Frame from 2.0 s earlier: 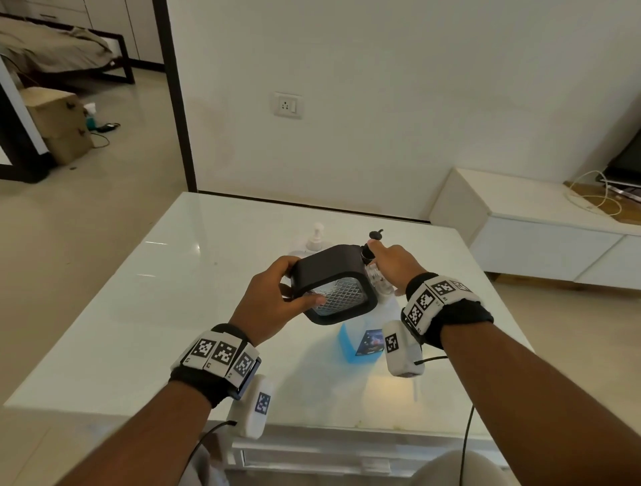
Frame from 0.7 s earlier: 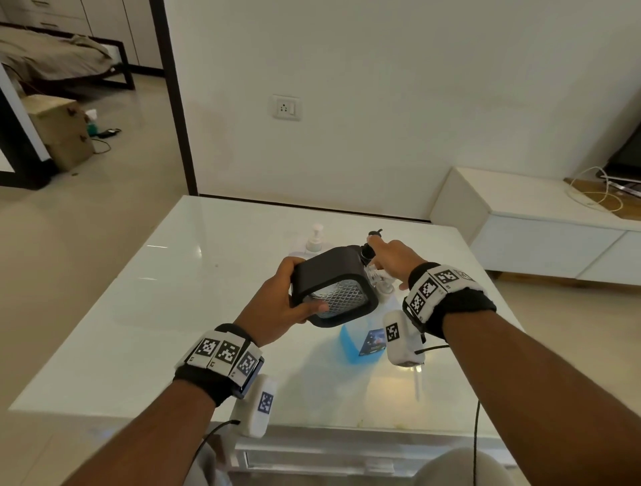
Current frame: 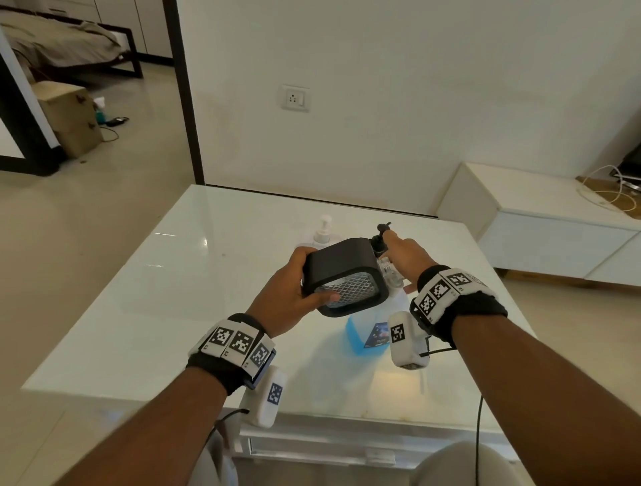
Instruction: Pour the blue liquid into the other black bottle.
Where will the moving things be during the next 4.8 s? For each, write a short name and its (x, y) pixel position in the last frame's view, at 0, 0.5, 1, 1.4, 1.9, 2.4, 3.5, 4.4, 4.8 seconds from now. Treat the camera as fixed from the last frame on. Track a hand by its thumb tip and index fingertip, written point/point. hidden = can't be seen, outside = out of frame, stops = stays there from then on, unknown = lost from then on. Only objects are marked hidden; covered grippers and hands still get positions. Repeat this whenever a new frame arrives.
right hand: (387, 238)/(382, 255) (393, 234)/(375, 257) (389, 326)/(387, 281) (375, 317)/(386, 279) (373, 317)/(388, 277) (370, 320)/(386, 278) (413, 207)/(393, 236) (385, 214)/(375, 251) (381, 219)/(370, 255)

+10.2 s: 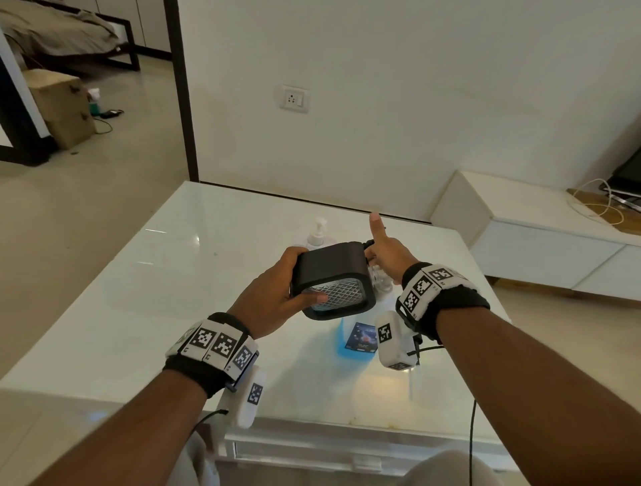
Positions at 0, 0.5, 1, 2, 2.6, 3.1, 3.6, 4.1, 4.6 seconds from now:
right hand: (374, 214)/(355, 259) (376, 218)/(360, 262) (369, 226)/(363, 263) (372, 229)/(361, 261) (373, 230)/(361, 262) (374, 229)/(363, 261) (369, 228)/(360, 261) (368, 223)/(357, 261) (374, 225)/(362, 263)

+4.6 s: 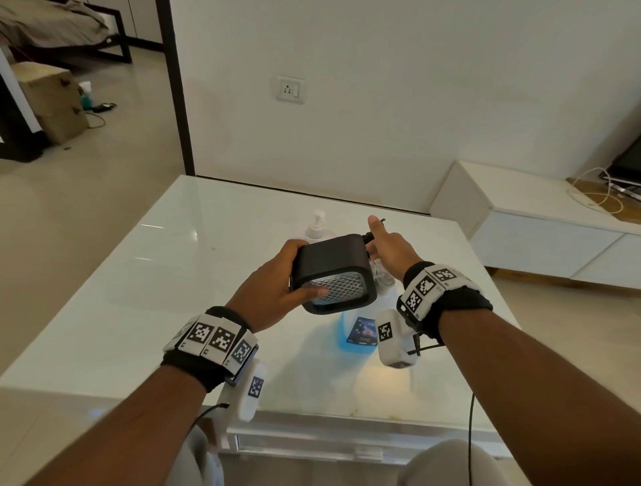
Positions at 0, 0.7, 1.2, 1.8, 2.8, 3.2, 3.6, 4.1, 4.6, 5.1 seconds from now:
right hand: (373, 216)/(361, 255) (370, 213)/(358, 255) (377, 216)/(362, 254) (374, 217)/(362, 254) (365, 218)/(360, 253) (375, 219)/(365, 254) (373, 217)/(363, 252) (362, 229)/(361, 251) (366, 226)/(363, 250) (370, 224)/(364, 249)

